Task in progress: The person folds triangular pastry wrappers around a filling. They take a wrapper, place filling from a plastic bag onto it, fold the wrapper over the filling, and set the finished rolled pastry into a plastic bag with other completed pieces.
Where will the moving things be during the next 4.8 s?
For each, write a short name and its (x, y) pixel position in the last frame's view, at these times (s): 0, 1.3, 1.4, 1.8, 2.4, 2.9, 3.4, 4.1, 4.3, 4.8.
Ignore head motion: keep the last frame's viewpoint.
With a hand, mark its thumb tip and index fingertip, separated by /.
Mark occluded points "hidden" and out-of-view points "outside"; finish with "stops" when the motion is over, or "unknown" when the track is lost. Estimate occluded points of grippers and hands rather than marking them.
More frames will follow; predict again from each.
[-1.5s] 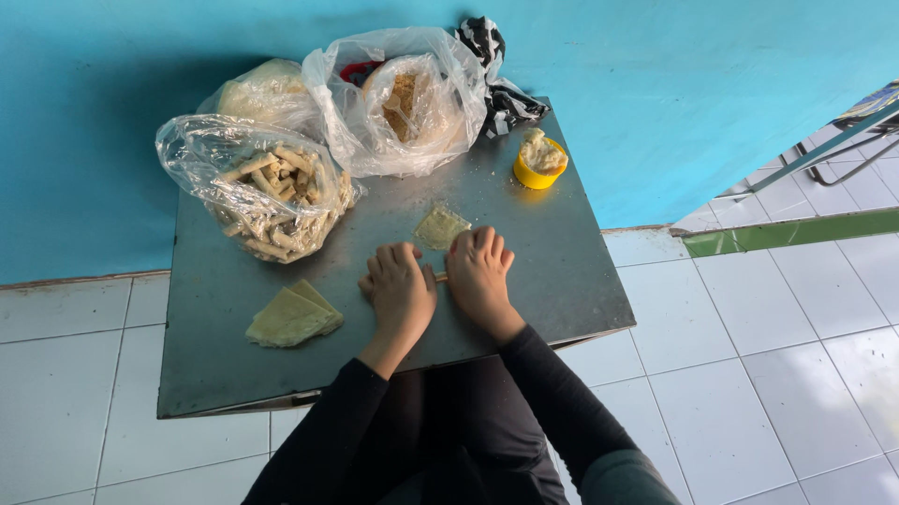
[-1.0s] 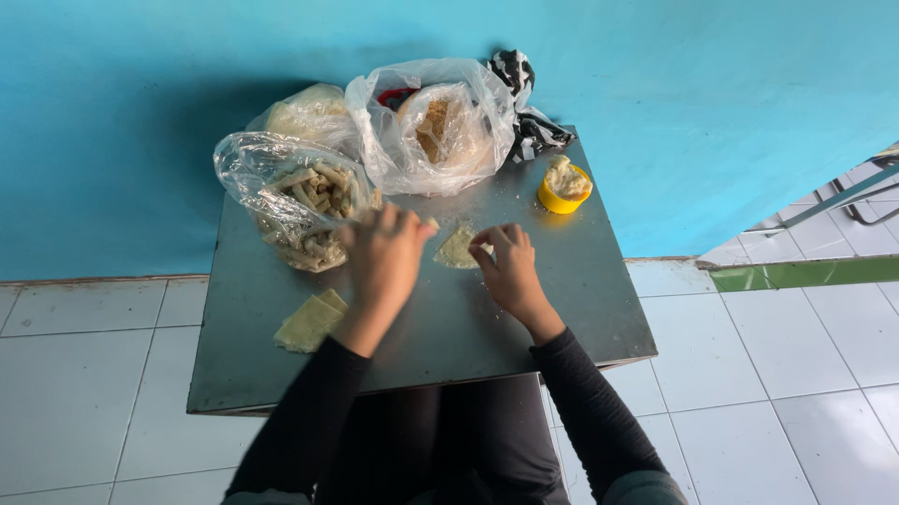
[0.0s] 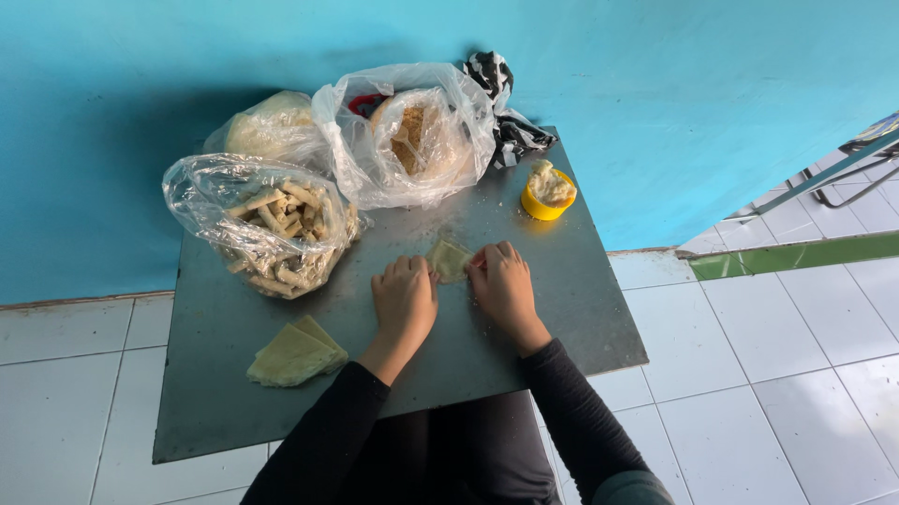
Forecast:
triangular pastry wrapper: (448, 262) (449, 281) (448, 282) (449, 283) (448, 283) (449, 286) (449, 286) (449, 290) stops
clear plastic spoon: hidden (416, 136) (417, 129) (415, 144) (425, 151) (449, 157) (468, 287) (476, 289) (460, 194) hidden
left hand: (434, 272)/(423, 270) (434, 281)/(424, 268) (434, 281)/(423, 268) (434, 282)/(424, 267) (430, 283)/(420, 267) (426, 285)/(419, 271) (427, 288)/(421, 272) (428, 285)/(422, 271) (431, 280)/(427, 270) (443, 292)/(440, 292)
right hand: (468, 267)/(478, 262) (414, 120)/(418, 117) (420, 109)/(419, 102) (418, 133)/(418, 132) (440, 136)/(433, 138) (495, 149)/(481, 148) (507, 282)/(494, 284) (510, 312)/(498, 304) (491, 216)/(483, 207) (468, 279)/(474, 265)

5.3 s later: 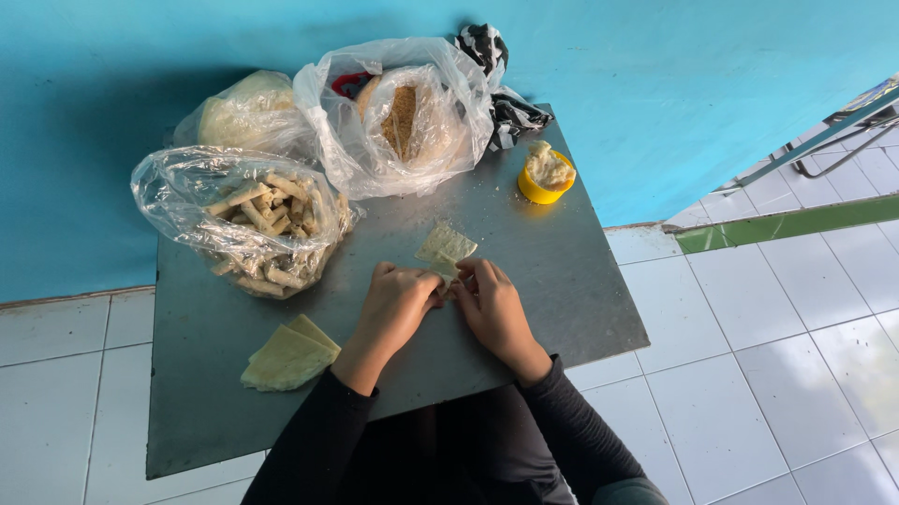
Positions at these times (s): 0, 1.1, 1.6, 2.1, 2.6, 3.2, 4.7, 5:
triangular pastry wrapper: (447, 281) (444, 276) (447, 280) (448, 285) (443, 281) (258, 170) hidden hidden
left hand: (440, 297)/(439, 290) (438, 272)/(429, 273) (440, 277)/(432, 277) (441, 291)/(436, 288) (433, 261)/(422, 252) (281, 166)/(260, 169) (418, 255)/(414, 253) (418, 260)/(413, 256)
right hand: (456, 287)/(463, 267) (451, 271)/(457, 265) (452, 278)/(459, 269) (458, 288)/(458, 280) (445, 260)/(458, 251) (458, 241)/(459, 227) (403, 169)/(395, 134) (393, 138)/(393, 123)

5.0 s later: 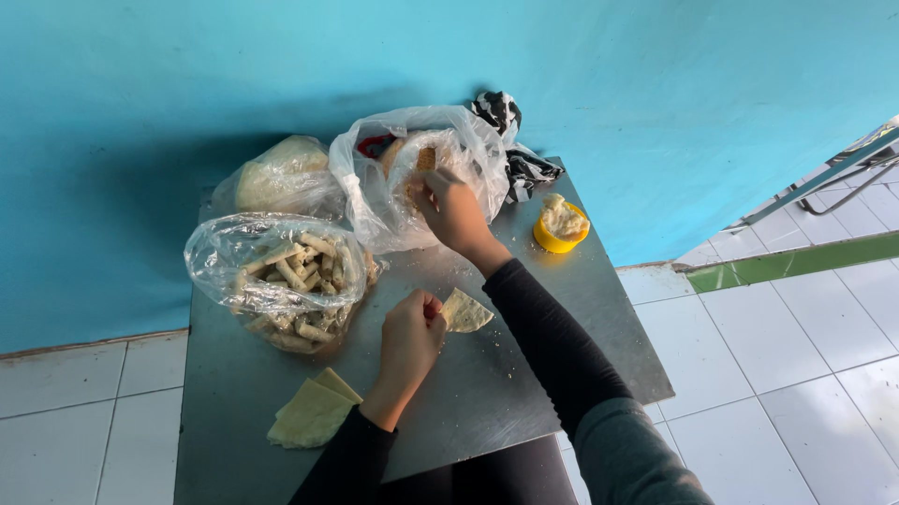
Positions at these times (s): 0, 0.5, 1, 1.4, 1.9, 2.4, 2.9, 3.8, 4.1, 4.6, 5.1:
clear plastic spoon: (419, 192) (434, 184) (446, 186) (486, 288) (478, 313) (476, 329) (499, 269) hidden hidden hidden hidden
left hand: (441, 313)/(435, 309) (444, 313)/(436, 306) (440, 313)/(431, 302) (442, 316)/(435, 303) (441, 316)/(434, 304) (439, 313)/(435, 305) (442, 315)/(440, 303) (457, 318)/(450, 307) (455, 317)/(450, 307) (458, 314)/(453, 309) (457, 325)/(452, 320)
right hand: (417, 196)/(416, 183) (449, 175)/(445, 173) (487, 169)/(474, 171) (539, 270)/(523, 274) (512, 305)/(499, 303) (507, 356)/(490, 344) (540, 280)/(529, 273) (488, 317)/(495, 312) (477, 328)/(474, 310) (478, 331)/(467, 316) (469, 341)/(465, 320)

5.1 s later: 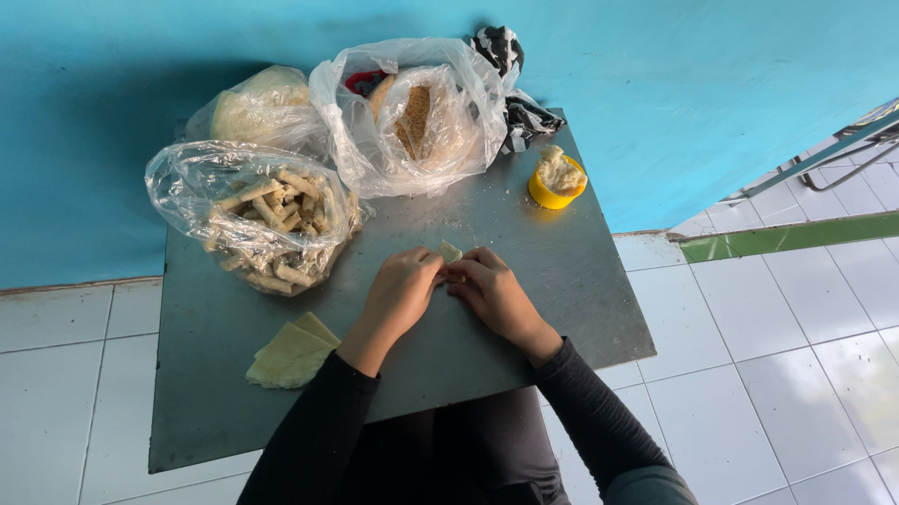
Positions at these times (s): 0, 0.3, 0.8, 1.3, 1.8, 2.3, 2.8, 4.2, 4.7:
left hand: (443, 274)/(439, 269) (447, 268)/(440, 267) (443, 260)/(437, 254) (444, 263)/(441, 263) (447, 254)/(439, 246) (442, 251)/(436, 246) (441, 248)/(438, 247) (487, 230)/(498, 202) (720, 347)/(739, 395)
right hand: (454, 291)/(451, 270) (452, 269)/(448, 262) (447, 256)/(453, 251) (453, 271)/(456, 260) (444, 253)/(452, 244) (450, 250)/(456, 242) (451, 247)/(452, 238) (789, 293)/(766, 294) outside

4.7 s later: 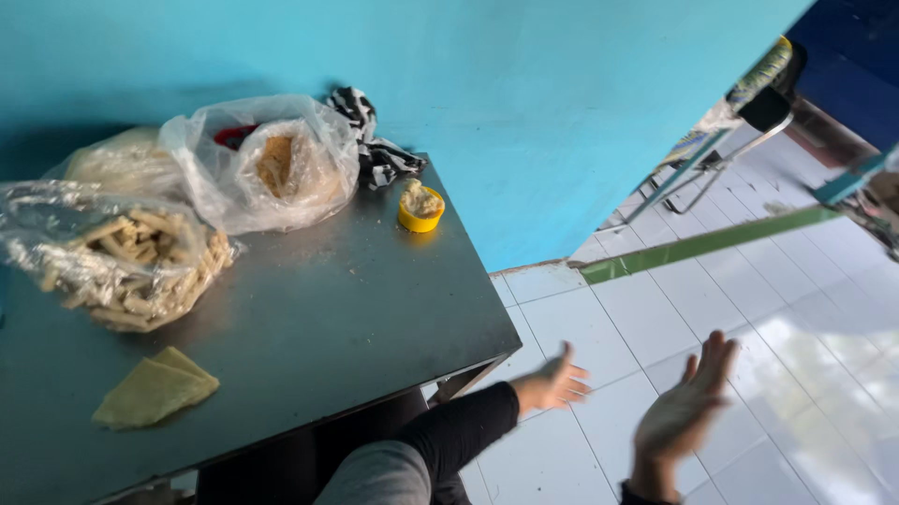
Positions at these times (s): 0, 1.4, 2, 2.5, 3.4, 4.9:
small stack of pastry wrappers: (152, 394) (167, 380) (386, 313) (380, 309) (551, 283) hidden
stack of pastry wrappers: (184, 369) (142, 403) (160, 383) (160, 383) (160, 383) (265, 270)
left hand: (575, 331)/(602, 372) (157, 412)/(121, 384) (119, 389)/(90, 376) (334, 294)/(331, 276) (291, 317)/(290, 302) (238, 276)/(246, 267)
right hand: (700, 389)/(694, 342) (180, 378)/(178, 356) (471, 317)/(469, 320) (370, 322)/(381, 306) (537, 284)/(539, 272) (348, 229)/(340, 227)

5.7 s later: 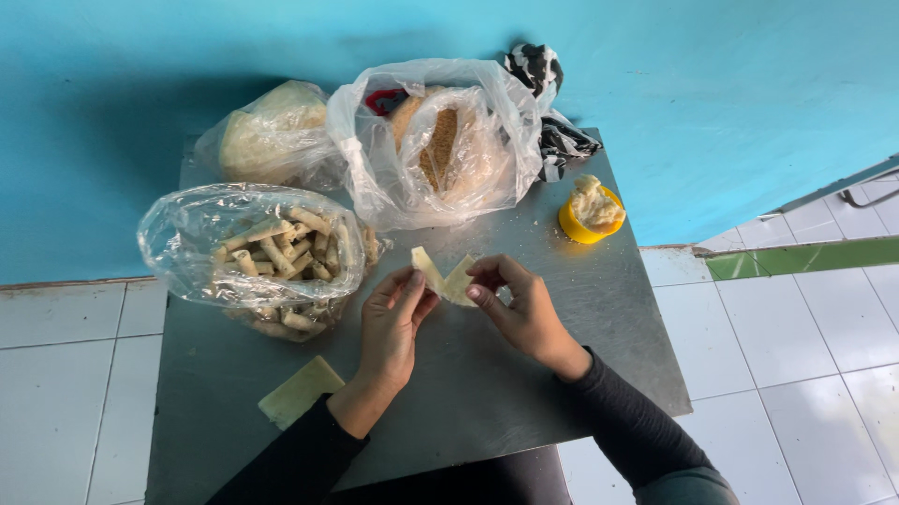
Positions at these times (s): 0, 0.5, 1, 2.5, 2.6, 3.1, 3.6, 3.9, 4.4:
stack of pastry wrappers: (428, 271) (445, 283) (423, 273) (432, 281) (434, 282) (452, 287) (449, 288) (453, 288) (430, 288)
triangular pastry wrapper: hidden hidden (511, 237) (476, 282) (476, 281) (467, 270) (467, 270) hidden hidden
triangular pastry wrapper: hidden hidden hidden hidden hidden hidden hidden (464, 275) (488, 269)
left hand: (416, 278)/(425, 271) (447, 296)/(452, 290) (395, 281)/(398, 272) (416, 280)/(415, 277) (421, 284)/(421, 277) (445, 299)/(446, 282) (447, 297)/(445, 286) (442, 296)/(446, 283) (399, 288)/(405, 279)
right hand: (466, 296)/(470, 276) (467, 296)/(463, 286) (531, 239)/(525, 237) (494, 276)/(494, 268) (497, 273)/(501, 259) (467, 301)/(461, 288) (466, 302)/(462, 294) (487, 269)/(472, 268) (512, 248)/(502, 251)

